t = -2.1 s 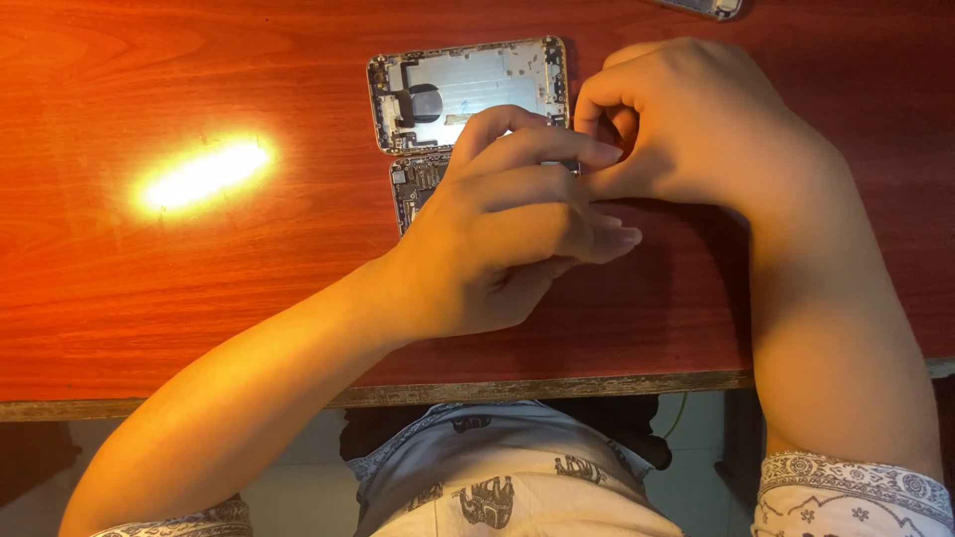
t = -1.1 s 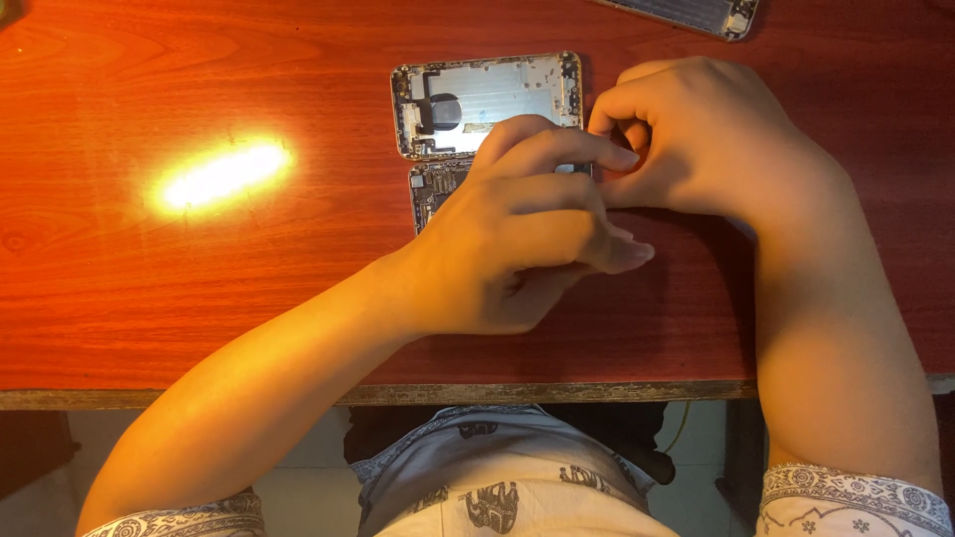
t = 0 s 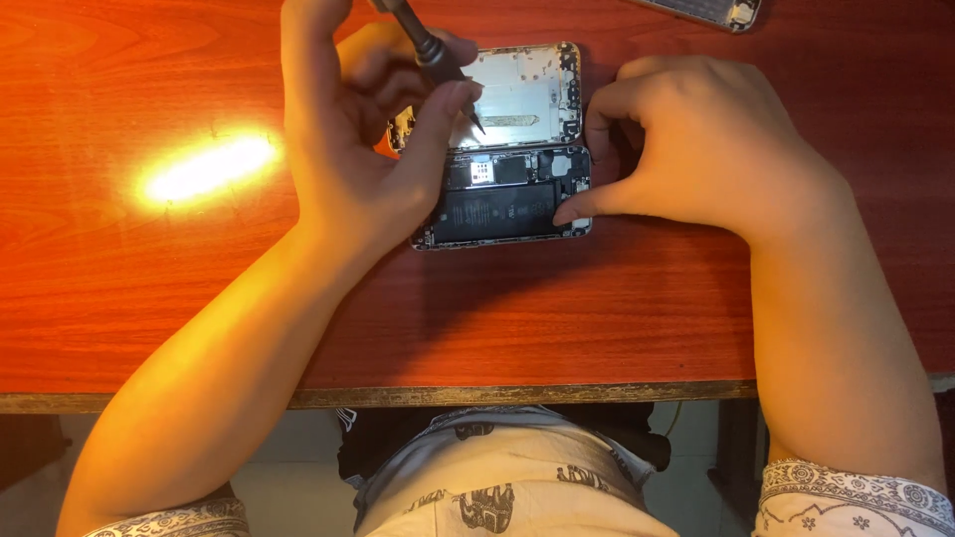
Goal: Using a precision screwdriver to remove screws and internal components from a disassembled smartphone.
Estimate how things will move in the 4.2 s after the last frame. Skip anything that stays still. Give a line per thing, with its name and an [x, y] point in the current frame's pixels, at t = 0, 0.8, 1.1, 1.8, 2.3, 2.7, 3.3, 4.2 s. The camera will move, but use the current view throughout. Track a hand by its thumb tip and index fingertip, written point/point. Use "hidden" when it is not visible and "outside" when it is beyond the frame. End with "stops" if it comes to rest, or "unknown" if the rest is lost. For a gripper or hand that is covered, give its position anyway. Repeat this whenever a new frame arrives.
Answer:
metal precision screwdriver: [428, 52] [466, 83] [472, 105] [486, 151] [491, 128] [476, 92] [471, 97] [476, 107]
left hand: [462, 82]/outside [489, 119]/[457, 29] [474, 188]/[520, 137] [462, 192]/[488, 127] [482, 154]/[503, 78] [493, 119]/[439, 21] [482, 119]/[462, 27] [485, 131]/[460, 33]
right hand: [567, 222]/[617, 168] [568, 220]/[615, 171] [566, 217]/[618, 167] [563, 219]/[610, 169] [563, 215]/[620, 169] [520, 163]/[529, 149] [544, 191]/[599, 174] [524, 198]/[537, 147]

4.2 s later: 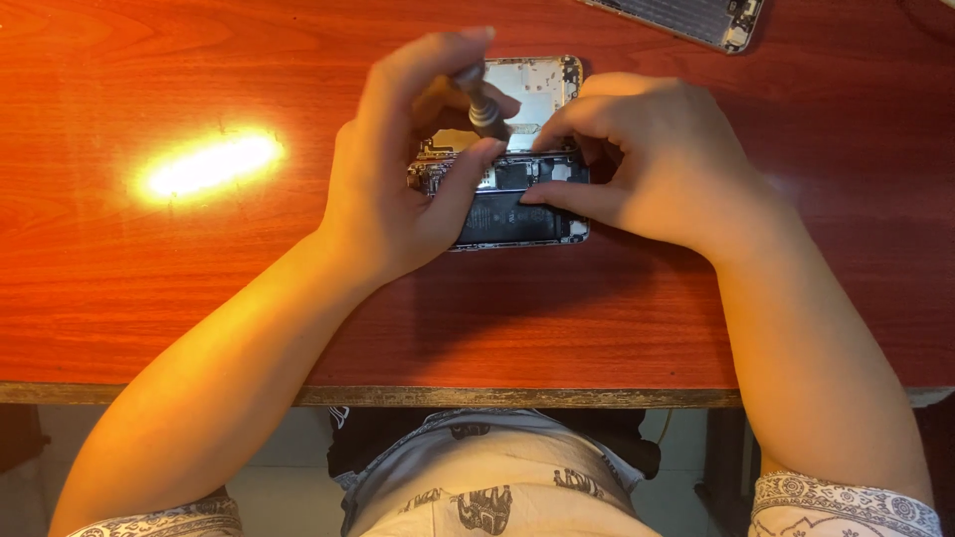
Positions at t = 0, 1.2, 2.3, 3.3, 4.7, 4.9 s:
metal precision screwdriver: [483, 113] [516, 103] hidden [522, 115] [506, 105] [516, 109]
left hand: [491, 138]/[472, 42] [522, 129]/[518, 39] [499, 198]/[550, 125] [523, 143]/[527, 52] [530, 140]/[485, 38] [537, 140]/[503, 47]
right hand: [525, 204]/[539, 155] [573, 160]/[572, 160] [585, 172]/[578, 175] [552, 166]/[546, 163] [536, 173]/[545, 169] [571, 128]/[571, 128]

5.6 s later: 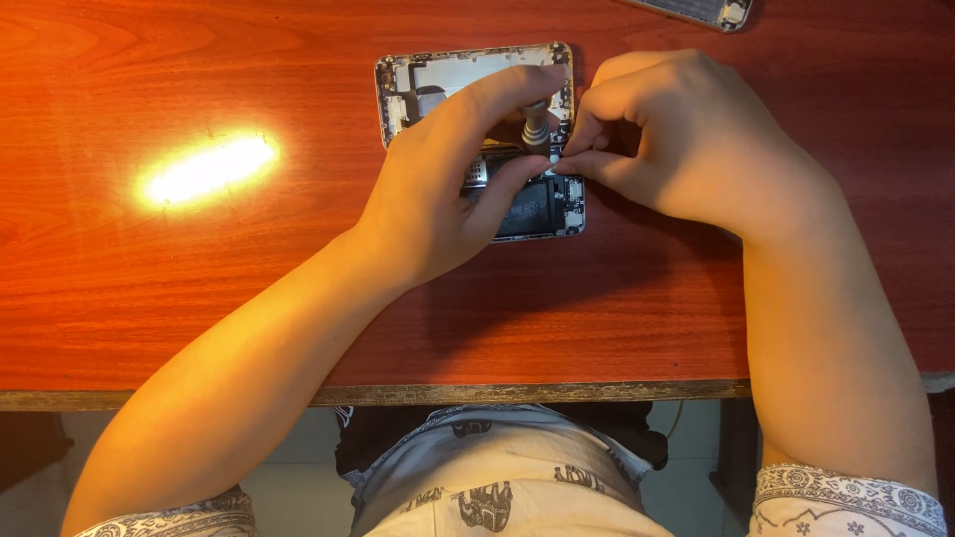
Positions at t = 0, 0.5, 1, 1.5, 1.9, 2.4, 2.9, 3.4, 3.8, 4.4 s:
metal precision screwdriver: [536, 133] [535, 131] [540, 142] [545, 153] [548, 162] [501, 103] [492, 105] [537, 121] [575, 135] [583, 153]
left hand: [532, 157]/[549, 82] [531, 156]/[548, 80] [488, 182]/[598, 163] [504, 184]/[586, 128] [538, 169]/[578, 119] [521, 133]/[487, 34] [513, 133]/[470, 30] [553, 154]/[539, 45] [574, 159]/[590, 78] [576, 165]/[611, 109]
right hand: [582, 157]/[590, 167] [582, 158]/[590, 168] [583, 159]/[595, 168] [556, 153]/[620, 159] [568, 154]/[603, 157] [544, 159]/[541, 159] [546, 154]/[571, 140] [587, 150]/[612, 146] [598, 151]/[613, 160] [602, 150]/[628, 159]

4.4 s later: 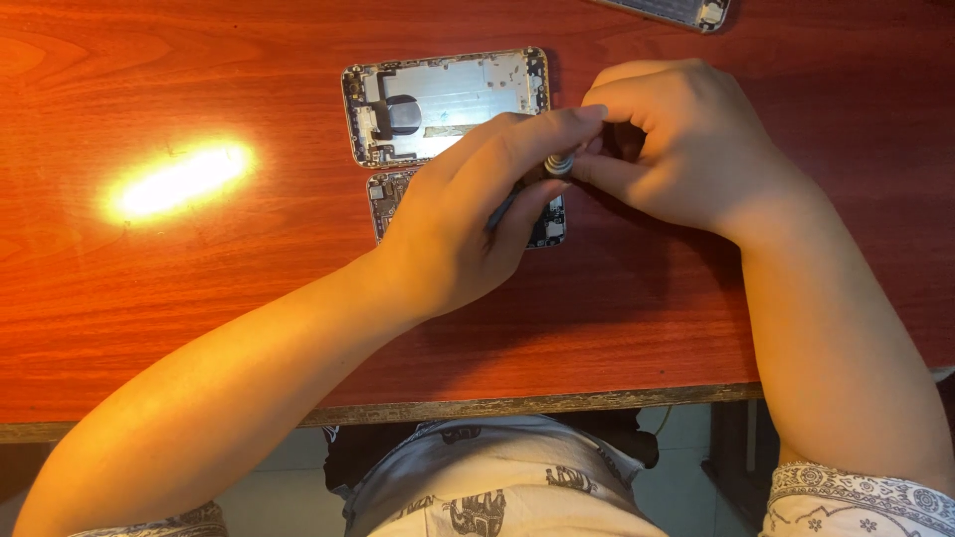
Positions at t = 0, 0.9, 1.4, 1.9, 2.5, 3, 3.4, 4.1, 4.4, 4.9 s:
left hand: [553, 174]/[585, 118] [546, 171]/[611, 148] [544, 173]/[587, 133] [503, 248]/[609, 176] [549, 176]/[607, 147] [554, 177]/[586, 126] [545, 177]/[577, 110] [546, 175]/[571, 101] stops
right hand: [581, 154]/[608, 164] [563, 148]/[597, 169] [567, 148]/[605, 167] [589, 159]/[596, 169] [570, 149]/[591, 165] [588, 152]/[619, 168] [575, 157]/[585, 159] [574, 159]/[580, 159] stops

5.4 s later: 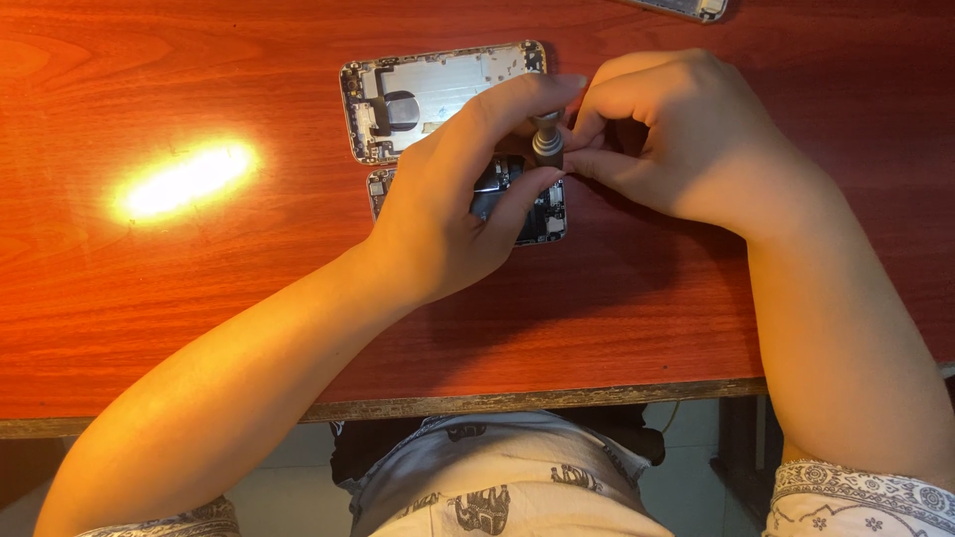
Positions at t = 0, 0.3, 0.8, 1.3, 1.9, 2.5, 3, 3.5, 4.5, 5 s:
metal precision screwdriver: [548, 143] [548, 141] [494, 95] [493, 102] [545, 156] hidden hidden [504, 112] [547, 157] [546, 154]
left hand: [543, 169]/[562, 94] [543, 164]/[562, 91] [522, 130]/[467, 28] [522, 134]/[455, 32] [542, 183]/[556, 101] [497, 226]/[621, 215] [533, 192]/[628, 192] [528, 148]/[489, 37] [551, 184]/[559, 100] [551, 181]/[556, 98]
right hand: [573, 153]/[584, 156] [570, 153]/[584, 156] [558, 153]/[561, 142] [548, 163]/[560, 158] [554, 158]/[571, 155] [569, 171]/[589, 170] [559, 171]/[593, 177] [559, 164]/[565, 163] [568, 174]/[580, 171] [566, 175]/[571, 173]

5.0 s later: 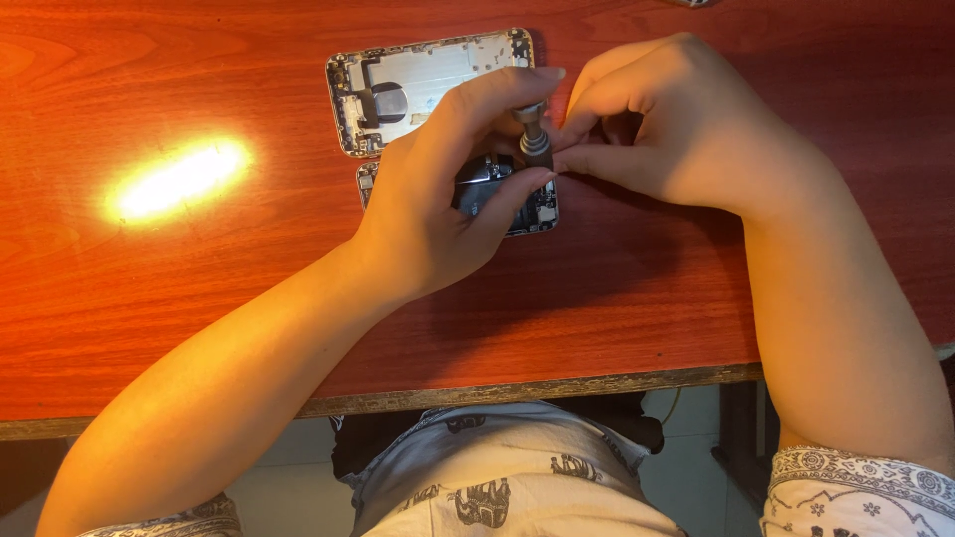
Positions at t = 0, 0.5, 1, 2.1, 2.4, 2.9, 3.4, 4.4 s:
metal precision screwdriver: [534, 142] [494, 105] [481, 106] hidden hidden [534, 174] [497, 129] [531, 167]
left hand: [541, 169]/[542, 84] [518, 142]/[464, 39] [515, 145]/[450, 37] [483, 225]/[590, 232] [471, 227]/[587, 206] [531, 189]/[548, 137] [514, 163]/[469, 71] [532, 196]/[542, 115]
right hand: [557, 163]/[562, 162] [543, 176]/[545, 166] [547, 146]/[545, 145] [562, 163]/[577, 163] [552, 170]/[574, 172] [543, 149]/[598, 167] [539, 190]/[544, 183] [551, 143]/[560, 147]

